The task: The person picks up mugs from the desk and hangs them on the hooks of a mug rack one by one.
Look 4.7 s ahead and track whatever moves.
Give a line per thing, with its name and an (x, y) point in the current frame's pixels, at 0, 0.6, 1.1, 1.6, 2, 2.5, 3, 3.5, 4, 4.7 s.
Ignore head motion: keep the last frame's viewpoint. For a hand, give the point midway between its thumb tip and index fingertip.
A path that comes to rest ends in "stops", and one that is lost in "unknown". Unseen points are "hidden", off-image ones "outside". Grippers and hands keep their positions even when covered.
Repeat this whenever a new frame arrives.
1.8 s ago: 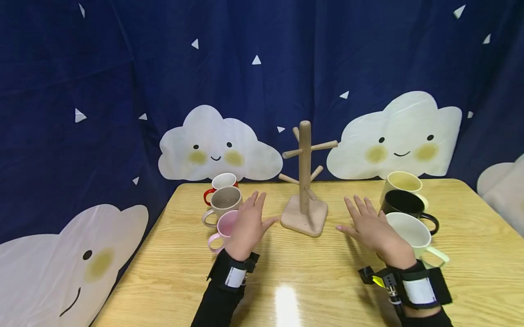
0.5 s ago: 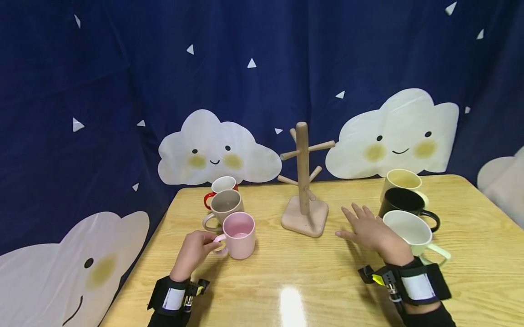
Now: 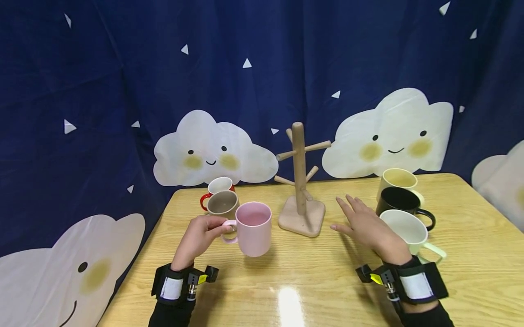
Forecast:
pink mug: (254, 230) (297, 229) (314, 230) (314, 238) (313, 236) (313, 235) (336, 217) (334, 207) (330, 206) (325, 207)
left hand: (235, 226) (274, 221) (288, 220) (288, 226) (288, 226) (289, 222) (272, 213) (270, 214) (271, 216) (274, 217)

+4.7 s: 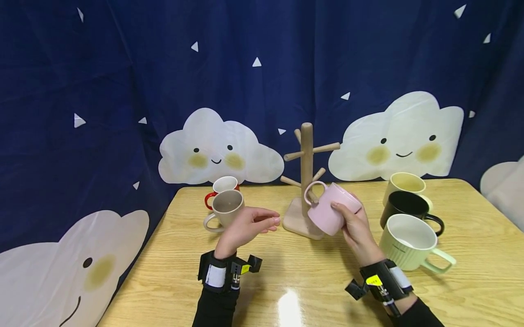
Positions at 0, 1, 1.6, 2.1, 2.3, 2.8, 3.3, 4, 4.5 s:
pink mug: (332, 209) (318, 215) stops
left hand: (281, 218) (283, 221) (283, 222) (277, 218) (268, 214) (253, 214) (262, 222) stops
right hand: (339, 199) (328, 210) (331, 212) (346, 197) (361, 188) (354, 220) (357, 228) (318, 133) (303, 131)

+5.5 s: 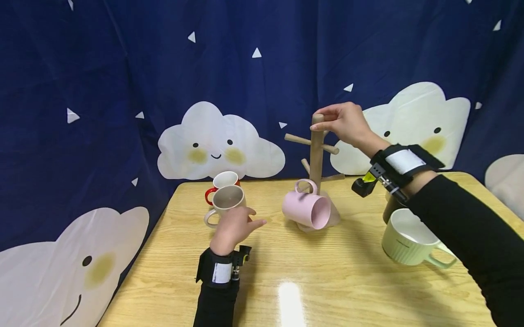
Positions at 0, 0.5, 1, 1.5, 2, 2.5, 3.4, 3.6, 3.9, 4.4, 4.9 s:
pink mug: (306, 210) (289, 200) (285, 193) stops
beige mug: (229, 199) (229, 199) (229, 199) (229, 199) (229, 199) (229, 199) (229, 199) (229, 199) (229, 199) (233, 207) (246, 201)
left hand: (264, 219) (261, 219) (259, 219) (259, 218) (261, 218) (270, 220) (274, 223) (250, 206) (210, 209) (217, 215) (221, 203)
right hand: (316, 122) (313, 126) (308, 127) (351, 122) (372, 186) (365, 204) (355, 228) stops

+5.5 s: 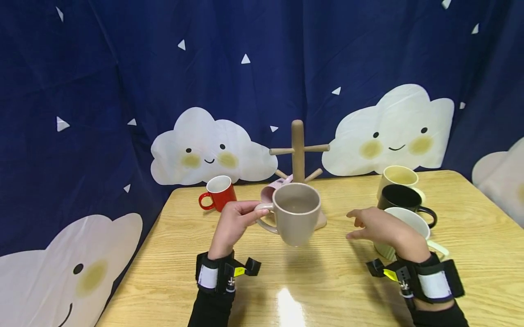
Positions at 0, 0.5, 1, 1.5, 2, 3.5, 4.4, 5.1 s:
beige mug: (296, 214) (318, 226) (318, 225) (315, 224) (334, 213) (324, 208) (316, 210) (304, 217)
left hand: (270, 208) (289, 214) (291, 213) (288, 214) (258, 200) (260, 208) stops
right hand: (349, 228) (348, 222) (341, 190) (315, 213) (333, 202) (327, 198) (331, 203) (326, 205)

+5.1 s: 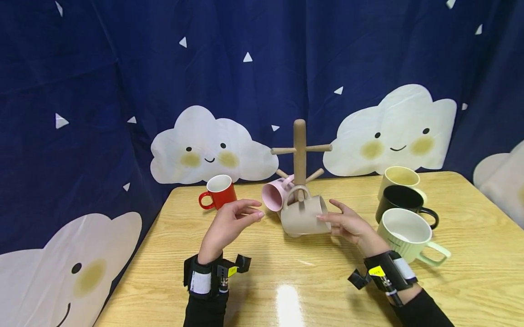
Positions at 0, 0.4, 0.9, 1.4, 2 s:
left hand: (265, 210) (253, 206) (246, 208) (254, 218) (257, 221)
right hand: (328, 206) (354, 181) (355, 187) (337, 194) (293, 131)

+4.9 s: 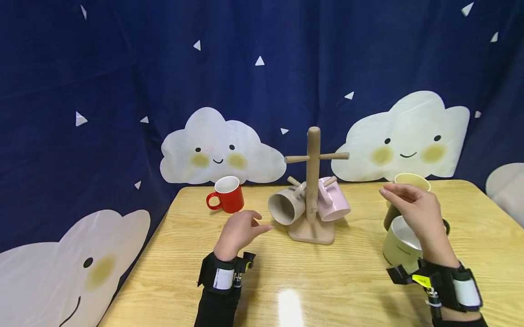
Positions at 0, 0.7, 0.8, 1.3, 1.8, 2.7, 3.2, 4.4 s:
red mug with white inside: (229, 194) (229, 194) (229, 194) (229, 194) (230, 195) (205, 180) (233, 191) (334, 237)
left hand: (269, 224) (270, 225) (270, 225) (218, 190) (215, 197) (185, 185) (206, 189) (304, 223)
right hand: (386, 189) (361, 219) (361, 221) (365, 222) (369, 222) (365, 222) (365, 223) (366, 218)

